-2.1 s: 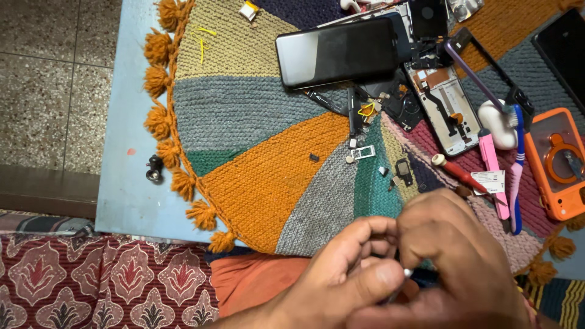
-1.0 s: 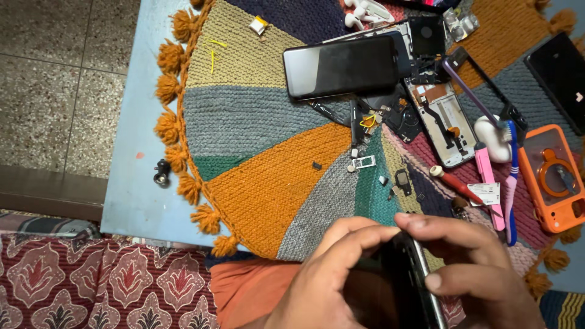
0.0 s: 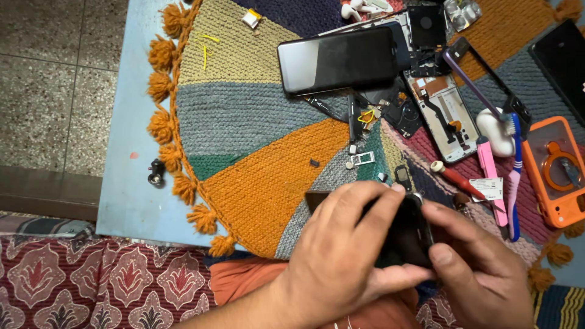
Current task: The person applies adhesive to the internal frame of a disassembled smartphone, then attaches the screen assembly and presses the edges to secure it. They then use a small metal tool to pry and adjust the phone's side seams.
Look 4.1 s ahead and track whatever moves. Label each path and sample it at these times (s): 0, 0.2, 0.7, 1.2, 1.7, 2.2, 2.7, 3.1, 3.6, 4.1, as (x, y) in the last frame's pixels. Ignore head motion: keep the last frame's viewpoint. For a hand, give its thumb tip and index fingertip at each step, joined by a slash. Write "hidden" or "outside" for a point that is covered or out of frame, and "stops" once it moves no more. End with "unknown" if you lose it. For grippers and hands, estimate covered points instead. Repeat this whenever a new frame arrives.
dark smartphone with silver edges: (388, 228) (381, 224) (341, 207) (333, 201) (358, 217) (387, 261) (404, 283) (391, 275) (400, 266) (404, 263)
left hand: (423, 271)/(393, 194) (414, 270)/(372, 175) (318, 179)/(297, 156) (324, 190)/(301, 155) (378, 264)/(332, 176) (410, 322)/(359, 200) (402, 321)/(397, 235) outside/(394, 214) (409, 324)/(411, 198) (408, 317)/(411, 196)
right hand: (436, 247)/(429, 208) (430, 276)/(416, 224) (389, 237)/(396, 188) (370, 237)/(368, 192) (382, 265)/(367, 204) (401, 307)/(402, 213) (449, 321)/(470, 278) (421, 298)/(457, 286) (434, 290)/(473, 270) (438, 284)/(481, 282)

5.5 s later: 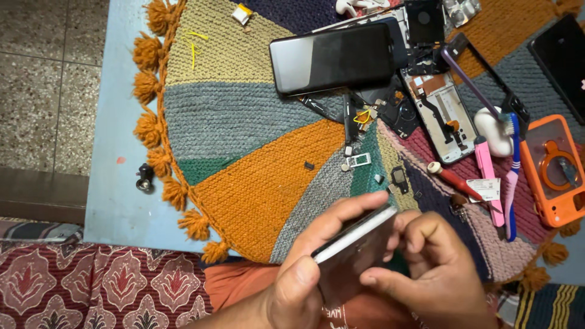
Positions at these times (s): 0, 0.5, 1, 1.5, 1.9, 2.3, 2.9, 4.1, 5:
dark smartphone with silver edges: (355, 256) (362, 274) (384, 306) (364, 297) (356, 293) (330, 290) (283, 257) (360, 304) (360, 302)
left hand: (303, 262)/(380, 196) (307, 295)/(388, 241) outside/(399, 249) (324, 312)/(369, 226) (316, 290)/(379, 247) (295, 281)/(366, 243) (204, 243)/(262, 190) (326, 305)/(349, 268) (330, 308)/(342, 269)
right hand: (374, 285)/(413, 255) (374, 297)/(415, 262) (441, 327)/(475, 315) (377, 309)/(420, 288) (367, 309)/(401, 283) (351, 312)/(378, 289) (357, 283)/(365, 243) (480, 311)/(460, 316) (428, 312)/(435, 302)

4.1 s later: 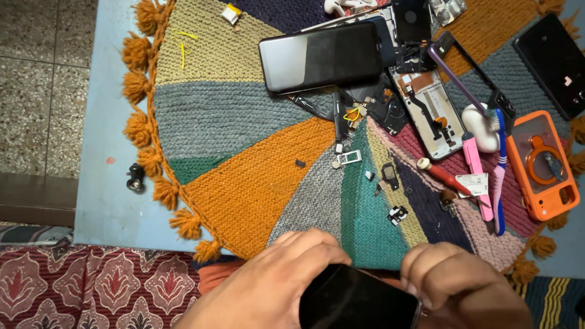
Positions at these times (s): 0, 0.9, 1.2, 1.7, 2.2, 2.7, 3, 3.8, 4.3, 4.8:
dark smartphone with silver edges: (352, 300) (353, 298) (353, 299) (359, 300) (357, 298) (313, 210) (312, 202) (304, 205) stops
pink utility knife: (477, 178) (477, 178) (477, 178) (477, 178) (477, 178) (477, 178) (477, 178) (500, 182) (513, 184) (383, 230)
white paper label: (473, 185) (473, 185) (473, 185) (473, 185) (473, 185) (473, 185) (473, 185) (492, 200) (503, 208) (376, 251)
left hand: (318, 302)/(341, 265) (323, 305)/(335, 266) (322, 301)/(336, 265) (331, 314)/(341, 269) (344, 326)/(342, 271) (324, 239)/(294, 179) (322, 234)/(303, 174) (256, 222)/(245, 175) (279, 238)/(254, 188) (366, 271)/(355, 220)
right hand: (469, 303)/(451, 309) (420, 306)/(427, 296) (425, 318)/(429, 303) (442, 317)/(429, 304) (431, 322)/(441, 317) (498, 185)/(517, 183) (485, 184)/(490, 176) unknown

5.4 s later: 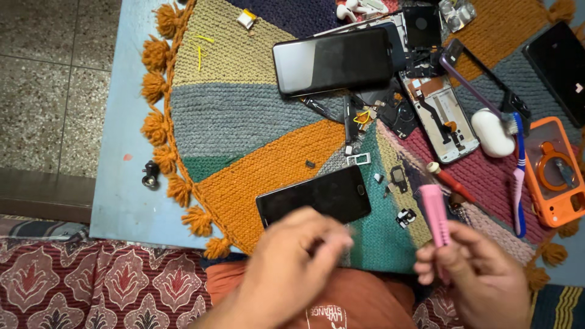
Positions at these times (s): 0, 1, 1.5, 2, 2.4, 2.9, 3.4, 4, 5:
dark smartphone with silver edges: (314, 203) (314, 203) (314, 203) (314, 203) (314, 203) (313, 206) (325, 210) (347, 224) (349, 219)
pink utility knife: (436, 222) (410, 239) (401, 231) (400, 234) (399, 235) (412, 243) (414, 233) (416, 251) (413, 231)
left hand: (343, 239)/(343, 230) (304, 44)/(310, 40) (296, 66)/(305, 52) (293, 73)/(297, 71) (298, 95)/(300, 74) (355, 227)/(348, 158) (361, 231)/(345, 159) (378, 239)/(339, 186) (352, 240)/(344, 210)
right hand: (442, 252)/(436, 229) (410, 260)/(412, 241) (405, 255)/(405, 232) (403, 257)/(403, 234) (403, 257)/(403, 234) (419, 248)/(410, 229) (413, 243)/(414, 213) (415, 265)/(420, 244) (418, 243)/(413, 224)

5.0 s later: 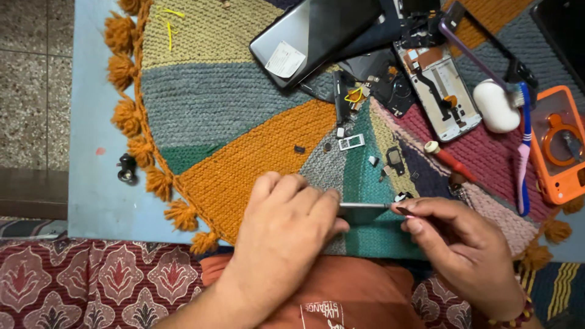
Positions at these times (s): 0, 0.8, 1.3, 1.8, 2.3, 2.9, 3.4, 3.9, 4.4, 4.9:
dark smartphone with silver edges: (342, 207) (341, 210) (341, 213) (341, 211) (344, 210) (345, 211) (347, 213) (346, 215) (346, 210) (348, 220)
pink utility knife: (411, 215) (415, 217) (436, 215) (460, 214) (462, 215) (466, 217) (460, 212) (454, 214) (455, 216) (427, 221)
left hand: (347, 227)/(337, 196) (342, 227)/(332, 202) (342, 226)/(333, 200) (337, 226)/(333, 198) (340, 226)/(334, 199) (339, 225)/(333, 198) (336, 223)/(336, 200) (335, 223)/(335, 201) (334, 219)/(333, 202) (330, 226)/(332, 208)
right hand: (416, 225)/(411, 206) (407, 221)/(405, 204) (402, 231)/(401, 214) (401, 226)/(400, 211) (403, 228)/(398, 210) (402, 227)/(395, 207) (400, 225)/(393, 205) (395, 226)/(387, 207) (390, 227)/(385, 208) (395, 230)/(383, 216)

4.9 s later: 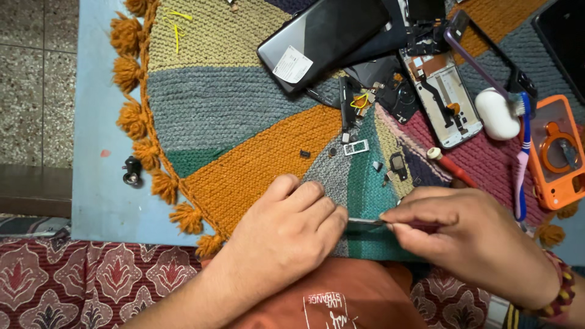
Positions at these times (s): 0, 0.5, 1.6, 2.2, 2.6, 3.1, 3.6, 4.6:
dark smartphone with silver edges: (348, 223) (318, 222) (307, 230) (307, 232) (307, 213) (304, 216) (305, 216) (303, 221)
pink utility knife: (428, 226) (425, 228) (448, 238) (419, 240) (449, 243) (447, 244) (444, 236) (442, 240)
left hand: (333, 231)/(335, 213) (345, 247)/(350, 224) (345, 245)/(353, 214) (341, 251)/(349, 229) (343, 239)/(346, 222) stops
right hand: (396, 235)/(384, 220) (398, 235)/(385, 224) (382, 242)/(372, 217) (388, 246)/(378, 232) (384, 247)/(378, 225) (385, 248)/(378, 226) (393, 246)/(377, 223) (385, 243)/(373, 222)

